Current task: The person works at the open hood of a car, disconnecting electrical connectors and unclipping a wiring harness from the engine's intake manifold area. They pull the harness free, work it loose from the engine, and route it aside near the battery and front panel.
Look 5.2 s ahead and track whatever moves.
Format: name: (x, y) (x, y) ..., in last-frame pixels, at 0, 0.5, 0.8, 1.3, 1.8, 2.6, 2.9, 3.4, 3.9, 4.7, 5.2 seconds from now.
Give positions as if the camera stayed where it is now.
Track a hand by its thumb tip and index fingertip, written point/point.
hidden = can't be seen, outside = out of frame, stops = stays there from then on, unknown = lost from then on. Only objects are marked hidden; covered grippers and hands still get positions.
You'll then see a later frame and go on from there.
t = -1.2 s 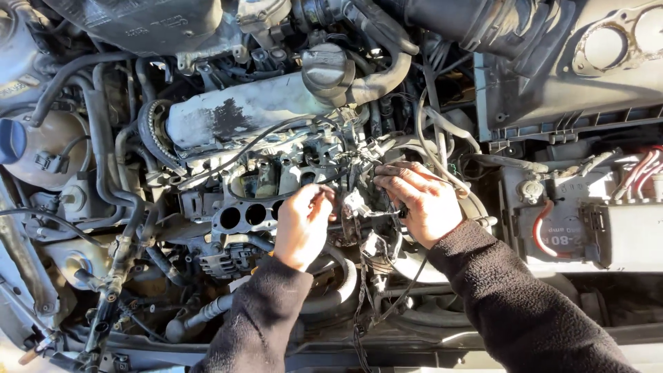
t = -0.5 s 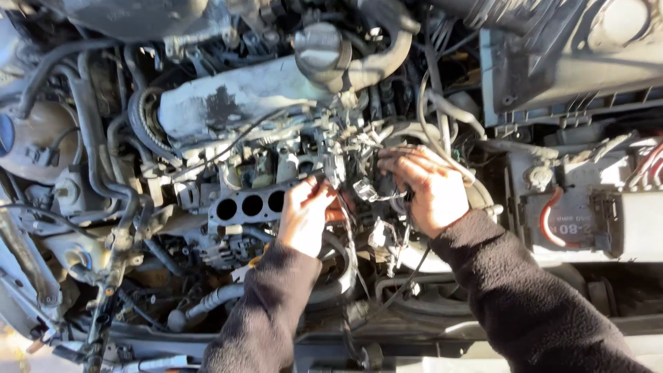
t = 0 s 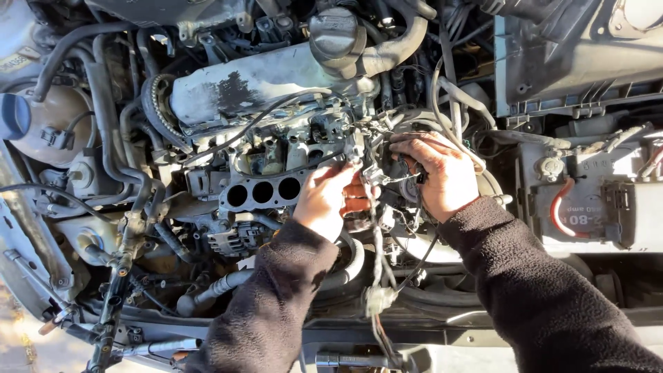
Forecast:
black wiring harness with connectors: (368, 181) (357, 139) (368, 124) (371, 120) (377, 119) (364, 159) (354, 168) (355, 152) (362, 125) (374, 112) (375, 111)
left hand: (351, 162)/(359, 163) (311, 134)/(304, 124) (297, 112)/(294, 98) (293, 72)/(299, 60) (273, 94)/(274, 61) (363, 217)/(349, 194) (378, 211)/(348, 177) (355, 151)/(350, 133) (364, 117)/(363, 121) (377, 111)/(378, 126) (381, 109)/(378, 125)
right hand: (394, 153)/(392, 150) (388, 160)/(386, 157) (391, 162)/(386, 160) (401, 165)/(383, 161) (393, 157)/(378, 154) (383, 175)/(376, 161) (368, 161)/(368, 151) (361, 156)/(359, 133) (467, 167)/(486, 144) (473, 145)/(487, 117) outside

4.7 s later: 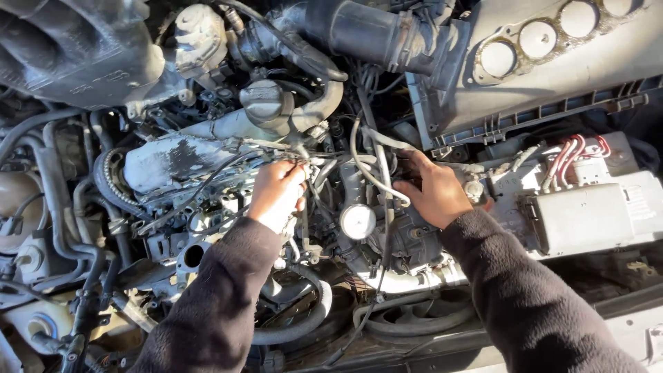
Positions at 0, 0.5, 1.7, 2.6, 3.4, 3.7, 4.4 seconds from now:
left hand: (305, 167)/(309, 180) (307, 165)/(308, 179) (408, 116)/(396, 126) (325, 353)/(316, 352) (316, 348)/(308, 347) stops
right hand: (395, 184)/(403, 158) (547, 182)/(559, 153) (611, 254)/(622, 246) (602, 255)/(619, 248) (608, 256)/(621, 267) (603, 254)/(619, 269) (600, 267)/(610, 278)

